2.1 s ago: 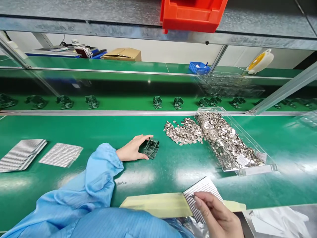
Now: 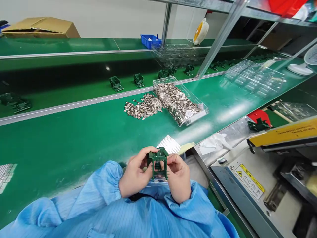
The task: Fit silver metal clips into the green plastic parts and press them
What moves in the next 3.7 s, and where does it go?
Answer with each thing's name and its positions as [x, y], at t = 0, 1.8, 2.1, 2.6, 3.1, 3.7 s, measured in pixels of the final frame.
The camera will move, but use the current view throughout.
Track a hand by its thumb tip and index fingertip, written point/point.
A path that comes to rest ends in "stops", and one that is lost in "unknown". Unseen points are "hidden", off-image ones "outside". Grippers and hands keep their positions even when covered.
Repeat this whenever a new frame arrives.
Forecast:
green plastic part: [158, 163] [160, 138] [166, 143] [166, 142] [167, 143] outside
left hand: [156, 163]/[157, 153] [165, 142]/[162, 132] [165, 144]/[162, 136] [162, 146]/[161, 138] [163, 148]/[162, 139] outside
right hand: [160, 162]/[165, 166] [187, 164]/[187, 160] [186, 157]/[187, 154] [164, 144]/[164, 145] [168, 144]/[173, 141] unknown

